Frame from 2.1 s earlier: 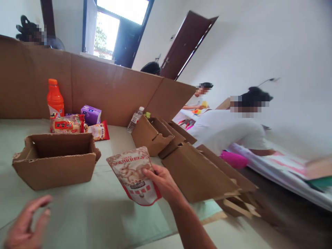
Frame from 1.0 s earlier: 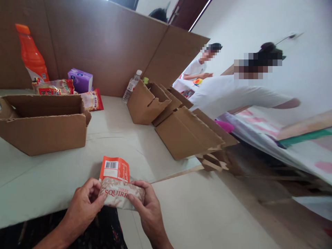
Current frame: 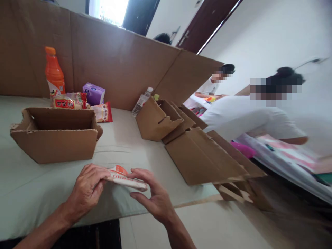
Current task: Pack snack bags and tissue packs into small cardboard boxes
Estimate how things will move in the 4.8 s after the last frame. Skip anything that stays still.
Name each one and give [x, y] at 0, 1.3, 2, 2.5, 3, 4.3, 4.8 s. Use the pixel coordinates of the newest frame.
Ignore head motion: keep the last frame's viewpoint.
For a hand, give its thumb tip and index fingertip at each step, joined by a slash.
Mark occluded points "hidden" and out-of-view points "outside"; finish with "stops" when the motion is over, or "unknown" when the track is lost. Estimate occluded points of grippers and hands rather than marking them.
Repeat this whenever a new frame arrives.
Three Squirrels snack pouch: [123, 179] hidden [61, 132] [61, 132] hidden hidden hidden
small cardboard box: [58, 136] [51, 140] [46, 137] [53, 135] [57, 140] outside hidden
left hand: [104, 177]/[112, 178] [26, 148]/[35, 141] [30, 144]/[29, 131] [32, 139]/[25, 125] [39, 140]/[50, 133] outside unknown

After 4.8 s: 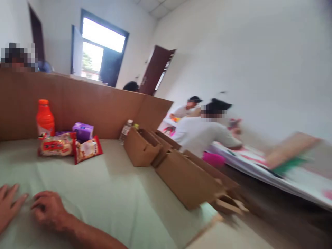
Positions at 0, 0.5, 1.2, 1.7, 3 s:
small cardboard box: [140, 147] [146, 148] [99, 212] [94, 205] hidden
small red and white snack bag: [87, 149] [87, 149] [87, 149] [87, 149] [90, 195]
right hand: [37, 212]/[31, 211] [134, 142]/[137, 135] [132, 237]/[132, 248] [124, 158]/[118, 159] [106, 191]/[101, 194]

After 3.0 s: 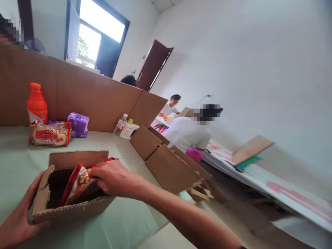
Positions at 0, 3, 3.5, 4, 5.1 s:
small cardboard box: [172, 169] [172, 169] [172, 169] [150, 165] [69, 179]

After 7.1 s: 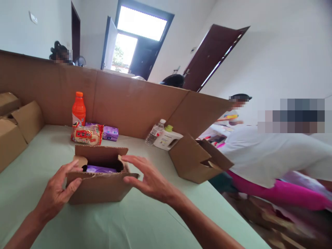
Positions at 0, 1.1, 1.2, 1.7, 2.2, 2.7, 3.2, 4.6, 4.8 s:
small cardboard box: [100, 176] [42, 161] [44, 141] [47, 125] [45, 126] stops
small cardboard box: [197, 159] [197, 159] [197, 159] [197, 159] [197, 159] [199, 154] [104, 197] [94, 185] [93, 183]
left hand: [78, 179]/[79, 162] [35, 171]/[31, 158] [43, 145]/[37, 136] [49, 131]/[39, 121] unknown
right hand: [123, 175]/[119, 159] [87, 164]/[83, 160] [85, 177]/[78, 173] [85, 181]/[79, 178] [117, 161]/[114, 155] [193, 152]/[191, 155] [138, 217]/[133, 226] [92, 135]/[89, 125] [91, 139]/[93, 137]

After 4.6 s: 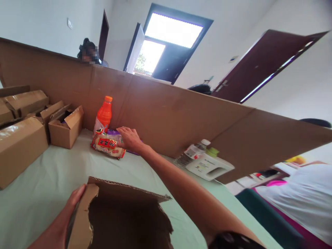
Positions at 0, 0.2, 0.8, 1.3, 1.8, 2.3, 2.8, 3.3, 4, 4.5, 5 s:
small cardboard box: [122, 218] [122, 214] [114, 227] [122, 230] [126, 237] [123, 231] [121, 227] [126, 242] [125, 238] [127, 240] [31, 174]
red rice cracker bag: [108, 144] [111, 147] [151, 183] outside [135, 248] [113, 233] [119, 237] [128, 237] hidden hidden hidden
left hand: [92, 236]/[83, 183] [92, 227]/[85, 182] outside/[81, 181] outside/[85, 184] outside/[85, 187] outside/[86, 190] outside/[86, 185] outside/[75, 202] [87, 228]/[104, 204] outside/[101, 217] [23, 191]/[10, 177]
right hand: [117, 144]/[115, 132] [115, 149]/[117, 147] [193, 220]/[175, 222] outside [151, 222]/[164, 248] [133, 238]/[130, 245] [146, 235]/[131, 237] outside/[182, 218] outside/[143, 219] outside/[151, 228] [122, 237]/[117, 222]

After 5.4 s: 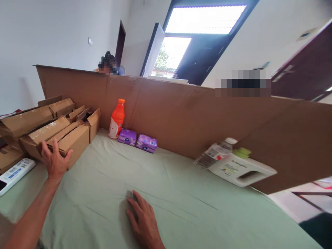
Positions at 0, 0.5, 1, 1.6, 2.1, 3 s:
left hand: [70, 149]/[55, 140] [102, 227]/[105, 205] outside/[102, 243] outside [88, 223]/[91, 206] [88, 221]/[89, 206]
right hand: [131, 211]/[126, 201] [119, 217]/[119, 197] outside outside outside outside

